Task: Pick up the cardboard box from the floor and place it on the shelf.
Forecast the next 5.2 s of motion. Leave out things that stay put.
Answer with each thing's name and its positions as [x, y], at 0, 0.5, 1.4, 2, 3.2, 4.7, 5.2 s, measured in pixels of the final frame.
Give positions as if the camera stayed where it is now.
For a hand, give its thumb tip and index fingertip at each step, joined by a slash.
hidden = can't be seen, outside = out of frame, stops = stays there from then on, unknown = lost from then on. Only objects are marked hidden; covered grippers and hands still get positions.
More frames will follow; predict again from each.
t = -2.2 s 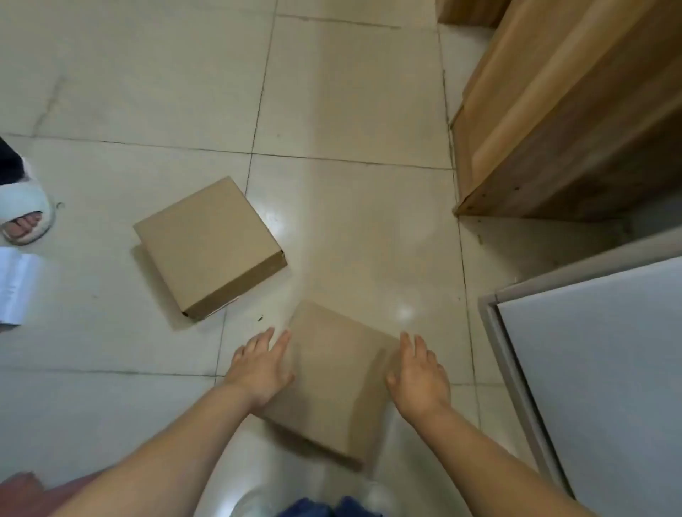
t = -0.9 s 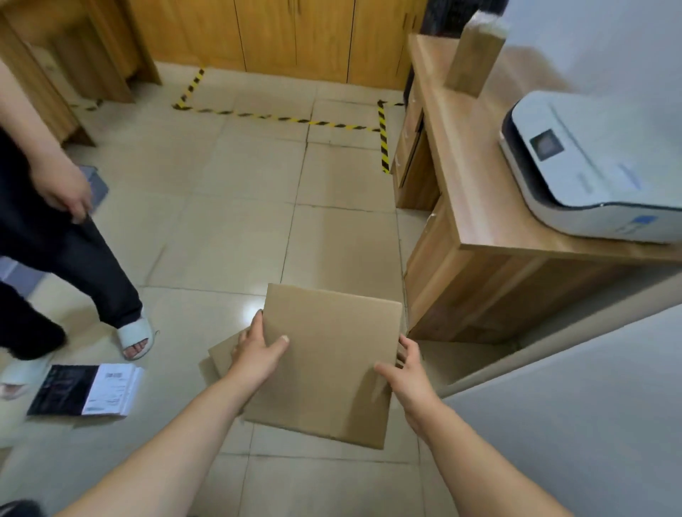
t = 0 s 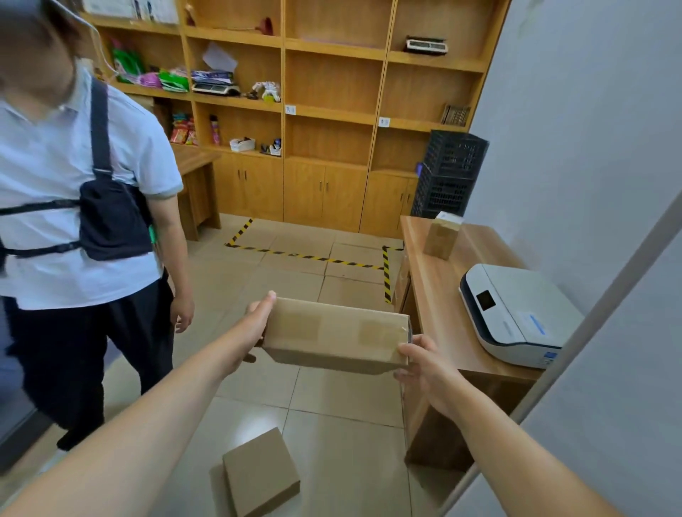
flat cardboard box with red sticker: [336, 335] [340, 303] [338, 318] [337, 280] [348, 165] [297, 124] [292, 117]
left hand: [270, 292]/[272, 308] [281, 310]/[270, 280] [282, 310]/[274, 278] [286, 282]/[286, 263] [329, 180]/[321, 172] [287, 139]/[278, 126] [281, 130]/[277, 118]
right hand: [396, 350]/[396, 344] [398, 334]/[402, 326] [420, 278]/[436, 258] [394, 252]/[418, 242] [363, 189]/[374, 173] [306, 138]/[316, 129] [299, 130]/[309, 124]

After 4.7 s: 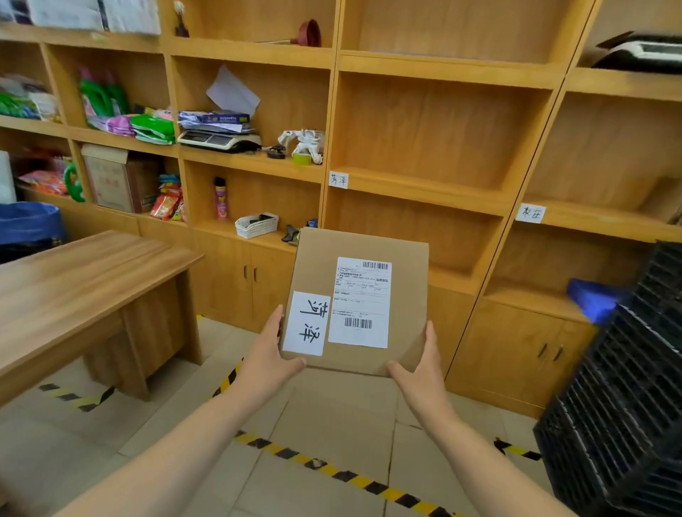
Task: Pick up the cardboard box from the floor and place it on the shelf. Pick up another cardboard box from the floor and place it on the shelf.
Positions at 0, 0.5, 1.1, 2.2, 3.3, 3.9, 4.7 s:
flat cardboard box with red sticker: [357, 302] [339, 235] [361, 196] [348, 155] [356, 154] [352, 155] hidden
left hand: [308, 360]/[281, 302] [304, 269]/[297, 232] [336, 220]/[337, 200] [331, 169]/[336, 155] [336, 161]/[342, 149] [342, 182]/[349, 168] [427, 232]/[442, 224]
right hand: [386, 361]/[428, 318] [357, 275]/[389, 253] [376, 223]/[383, 206] [358, 174]/[365, 161] [365, 165]/[374, 154] [365, 183]/[377, 168] [438, 242]/[458, 230]

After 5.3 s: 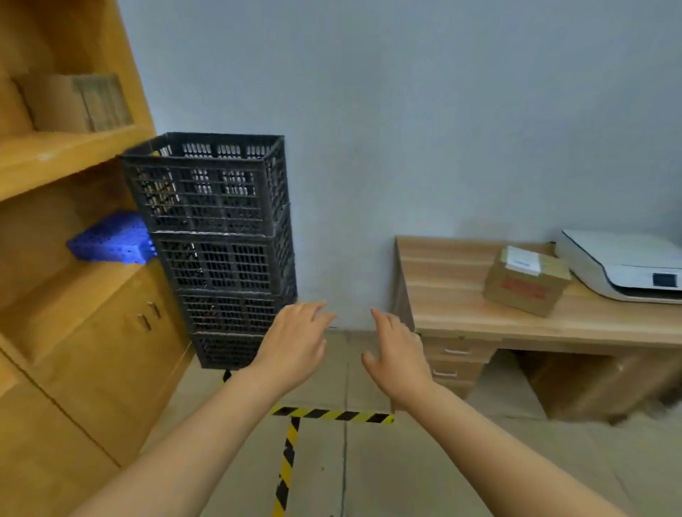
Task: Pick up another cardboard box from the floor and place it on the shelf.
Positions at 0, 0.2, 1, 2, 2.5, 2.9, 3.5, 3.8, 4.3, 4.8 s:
left hand: [325, 333]/[335, 303] [402, 329]/[414, 303] [575, 325]/[600, 313] outside outside outside outside outside outside outside
right hand: [366, 348]/[373, 303] [443, 353]/[454, 316] [622, 372]/[656, 354] outside outside outside outside outside outside outside

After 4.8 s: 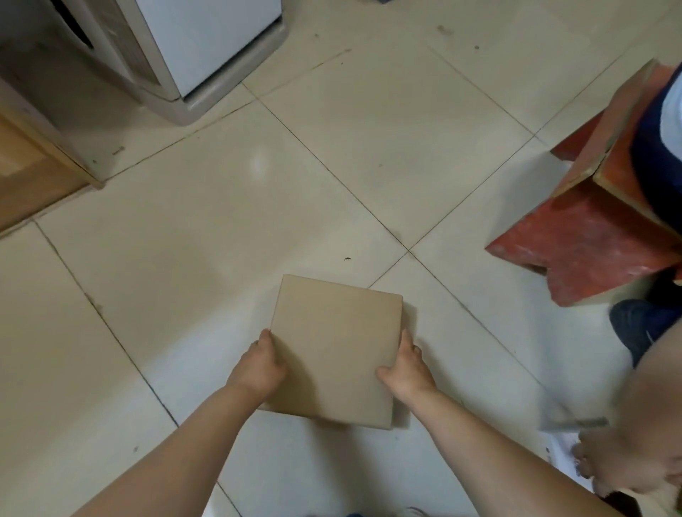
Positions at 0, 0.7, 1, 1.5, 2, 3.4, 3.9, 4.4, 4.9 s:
flat cardboard box with torn sticker: [334, 350] [309, 330] [226, 144] hidden hidden hidden hidden hidden hidden
left hand: [280, 363]/[269, 340] [240, 365]/[157, 287] unknown
right hand: [377, 369]/[403, 330] [382, 373]/[425, 277] unknown

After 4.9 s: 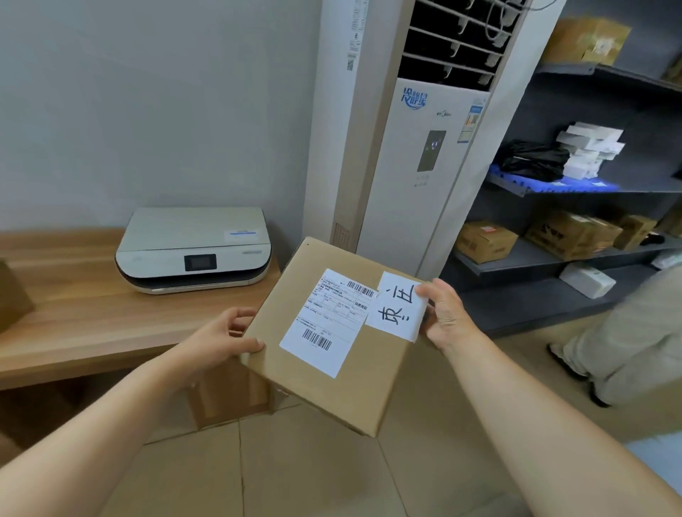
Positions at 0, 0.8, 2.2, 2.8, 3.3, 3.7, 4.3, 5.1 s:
flat cardboard box with torn sticker: [336, 330] [325, 269] outside outside outside hidden hidden hidden
left hand: [267, 349]/[263, 316] [298, 289]/[265, 277] outside outside outside unknown
right hand: [411, 290]/[430, 281] [361, 228]/[370, 221] [27, 307]/outside outside outside unknown

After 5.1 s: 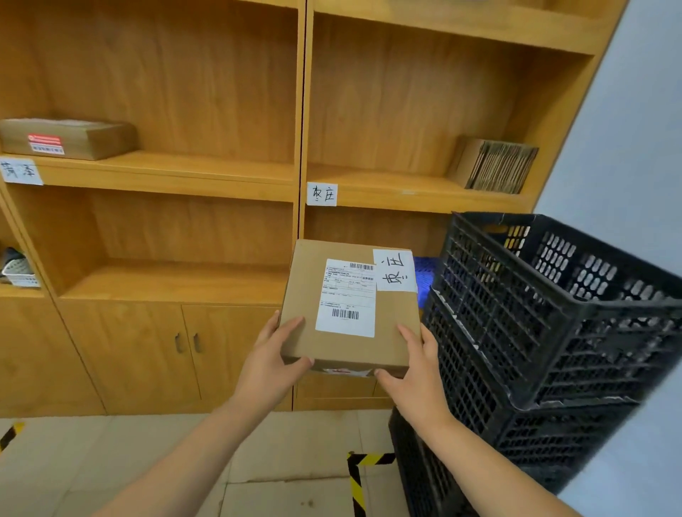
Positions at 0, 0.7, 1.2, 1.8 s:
flat cardboard box with torn sticker: [351, 307] [352, 204] [359, 157] [358, 158]
left hand: [310, 357]/[300, 315] [325, 239]/[320, 215] [338, 190]/[333, 165] [329, 172]/[335, 152]
right hand: [376, 371]/[398, 322] [367, 246]/[384, 218] [374, 195]/[386, 170] [371, 174]/[380, 155]

